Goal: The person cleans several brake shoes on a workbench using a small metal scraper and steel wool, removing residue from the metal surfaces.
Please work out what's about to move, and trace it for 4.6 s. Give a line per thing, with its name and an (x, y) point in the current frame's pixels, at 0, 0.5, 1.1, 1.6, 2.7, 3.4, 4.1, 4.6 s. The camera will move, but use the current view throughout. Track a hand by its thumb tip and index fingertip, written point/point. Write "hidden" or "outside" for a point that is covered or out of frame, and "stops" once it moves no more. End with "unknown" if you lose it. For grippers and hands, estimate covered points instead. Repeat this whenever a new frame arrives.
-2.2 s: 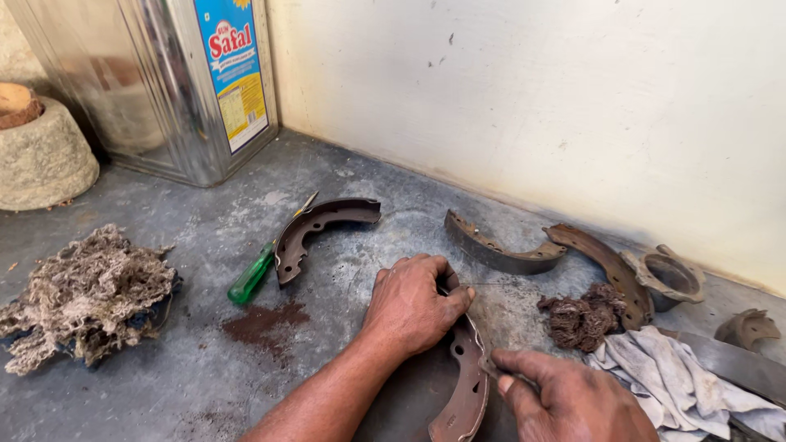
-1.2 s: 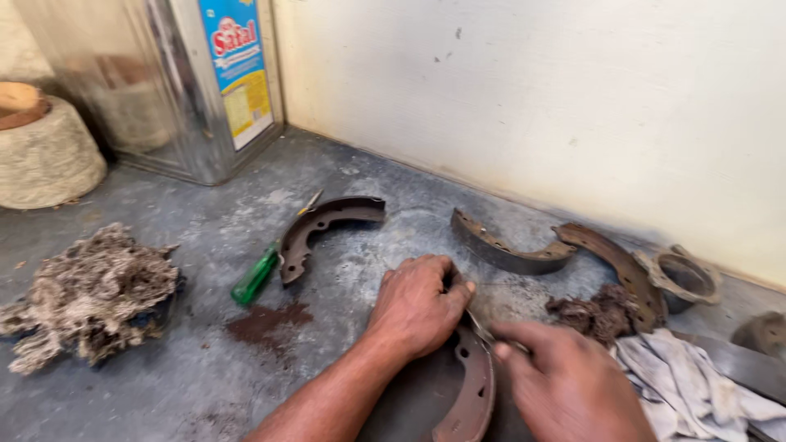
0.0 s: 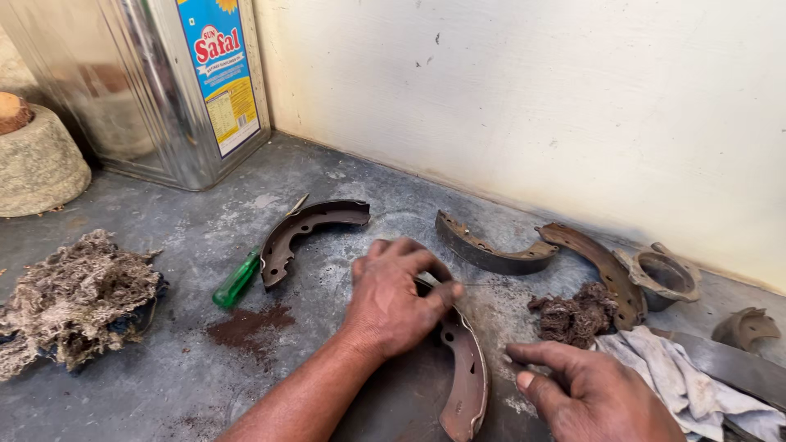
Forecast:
small flat metal scraper: (521, 367) (489, 361) (474, 342) (486, 354) (499, 370) (495, 368) stops
left hand: (463, 293)/(444, 283) (471, 313)/(447, 304) (467, 311)/(444, 302) (462, 311)/(438, 298) (468, 308)/(436, 292) (470, 310)/(438, 299) stops
right hand: (520, 376)/(512, 356) (505, 379)/(504, 359) (488, 360)/(489, 347) (484, 358)/(477, 341) (509, 385)/(504, 360) (510, 387)/(506, 364) (503, 383)/(502, 362) (499, 380)/(499, 356)

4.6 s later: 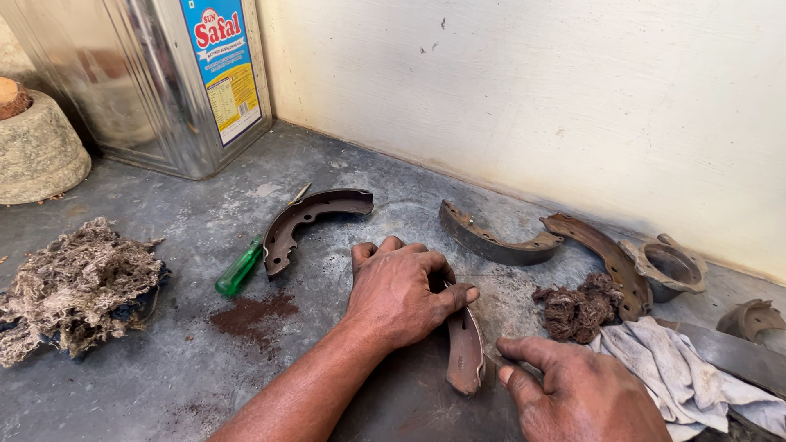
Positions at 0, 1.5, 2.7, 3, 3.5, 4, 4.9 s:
small flat metal scraper: (499, 357) (499, 346) (517, 354) (494, 368) (482, 335) (495, 337) (485, 317)
left hand: (478, 301)/(442, 290) (476, 303)/(443, 292) (475, 304)/(442, 292) (476, 304)/(443, 293) (475, 302)/(444, 290) (466, 283)/(439, 278) (444, 272)/(431, 268)
right hand: (506, 371)/(505, 347) (502, 359)/(509, 341) (514, 367)/(516, 343) (507, 388)/(506, 361) (491, 345)/(493, 328) (491, 344)/(494, 327) (494, 333)/(496, 317)

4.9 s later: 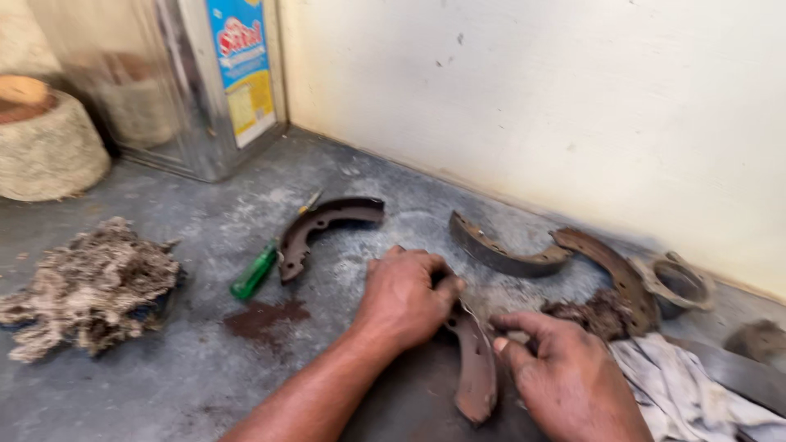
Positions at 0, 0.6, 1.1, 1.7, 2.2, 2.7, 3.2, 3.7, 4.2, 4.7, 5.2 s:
curved rusty brake shoe: (469, 338) (469, 324) (455, 336) (462, 338) (461, 334) (452, 314) (413, 146) (480, 308) (489, 357) (478, 323) (475, 321)
small flat metal scraper: (499, 331) hidden hidden hidden hidden hidden (627, 401) stops
dark brown steel wool wad: (589, 316) (589, 317) (413, 265) (454, 303) (431, 286) (482, 393) (367, 347) (453, 429) (460, 308) (500, 423) (490, 373)
left hand: (459, 285)/(446, 280) (432, 247)/(424, 248) (413, 298)/(403, 275) (424, 296)/(411, 280) (430, 296)/(423, 274) (430, 278)/(420, 267) (348, 169)/(352, 179) (452, 274)/(445, 269) (443, 296)/(441, 284) (448, 291)/(438, 281) (451, 287)/(435, 280)
right hand: (507, 348)/(508, 331) (574, 331)/(596, 303) (420, 274)/(426, 264) (473, 325)/(488, 328) (447, 291)/(456, 290) (511, 386)/(520, 378) (389, 358)/(392, 345) (512, 404)/(511, 387) (483, 309)/(484, 310) (523, 426)/(533, 409) (501, 383)/(501, 375)

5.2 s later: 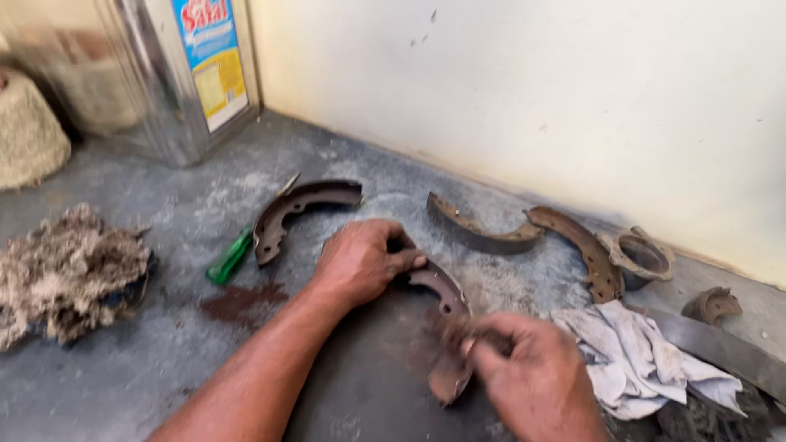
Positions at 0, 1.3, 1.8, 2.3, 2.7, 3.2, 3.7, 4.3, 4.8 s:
curved rusty brake shoe: (447, 292) (463, 288) (441, 330) (427, 322) (441, 311) (456, 323) (455, 327) (435, 319) (433, 308)
dark brown steel wool wad: (459, 339) (465, 331) (517, 297) (449, 321) (473, 316) (573, 295) (485, 299) (571, 298) (536, 288)
left hand: (423, 260)/(408, 254) (463, 375)/(447, 282) (405, 344)/(448, 270) (434, 334)/(444, 253) (464, 318)/(467, 249) (447, 343)/(457, 327) (450, 342)/(452, 329) (429, 295)/(423, 294) (462, 342)/(446, 281)
right hand: (473, 350)/(473, 343) (451, 344)/(454, 309) (500, 295)/(506, 278) (447, 329)/(444, 298) (467, 324)/(468, 273) (557, 290)/(573, 270) (501, 307)/(500, 278) (572, 308)/(577, 285) (535, 298)/(567, 252)

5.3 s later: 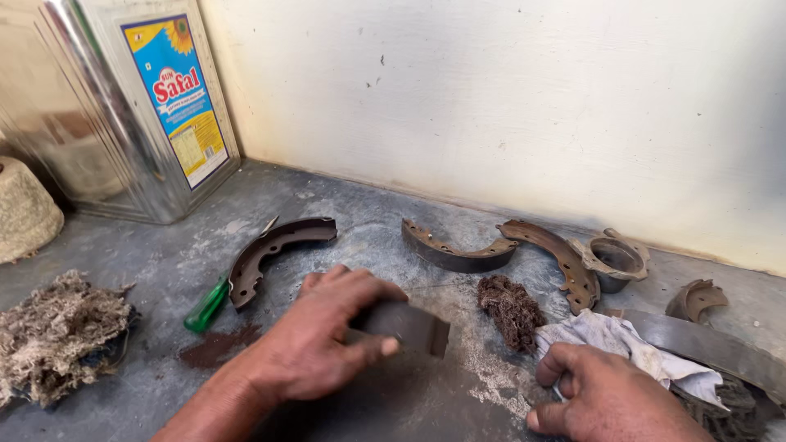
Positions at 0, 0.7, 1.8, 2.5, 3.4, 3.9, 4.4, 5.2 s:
curved rusty brake shoe: (391, 323) (385, 299) (369, 276) (393, 291) (391, 294) (404, 301) (403, 297) (412, 291)
small flat metal scraper: hidden (514, 313) (508, 294) (464, 281) (447, 278) (470, 306) (451, 291) (430, 295)
left hand: (395, 354)/(404, 298) (379, 329)/(366, 279) (396, 298)/(388, 248) (400, 318)/(409, 278) (397, 324)/(409, 284) (400, 332)/(414, 289) (408, 329)/(421, 282) (414, 328)/(419, 276)
right hand: (537, 420)/(553, 391) (525, 327)/(529, 297) (515, 317)/(514, 277) (510, 314)/(496, 277) (490, 311)/(492, 274) (499, 334)/(496, 305) (489, 318)/(487, 277) (488, 318)/(501, 284)

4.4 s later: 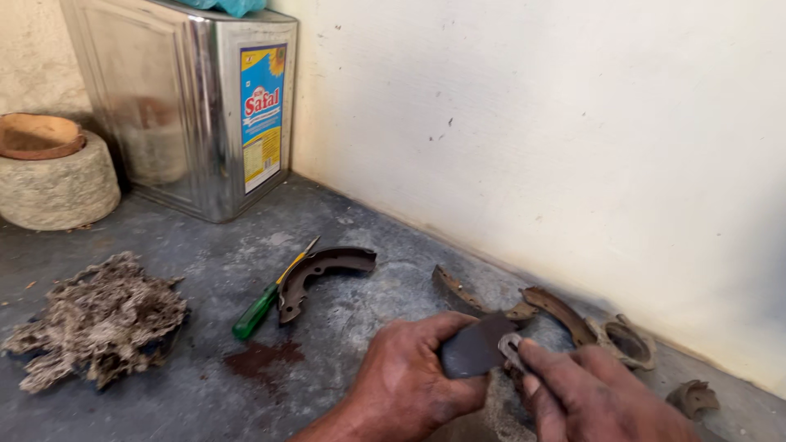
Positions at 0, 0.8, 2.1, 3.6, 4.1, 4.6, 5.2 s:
curved rusty brake shoe: (470, 350) (472, 344) (480, 352) (495, 365) (490, 356) stops
small flat metal scraper: (515, 354) (515, 350) (523, 346) (532, 356) (531, 361) (543, 369) (526, 347)
left hand: (478, 381)/(483, 339) (476, 380)/(476, 331) (480, 385)/(480, 344) (495, 397)/(497, 353) (492, 392)/(496, 351) stops
right hand: (530, 381)/(528, 342) (543, 384)/(549, 354) (542, 374)/(539, 341) (550, 377)/(551, 342) (545, 391)/(542, 358) (560, 404)/(560, 371) (549, 382)/(546, 354)

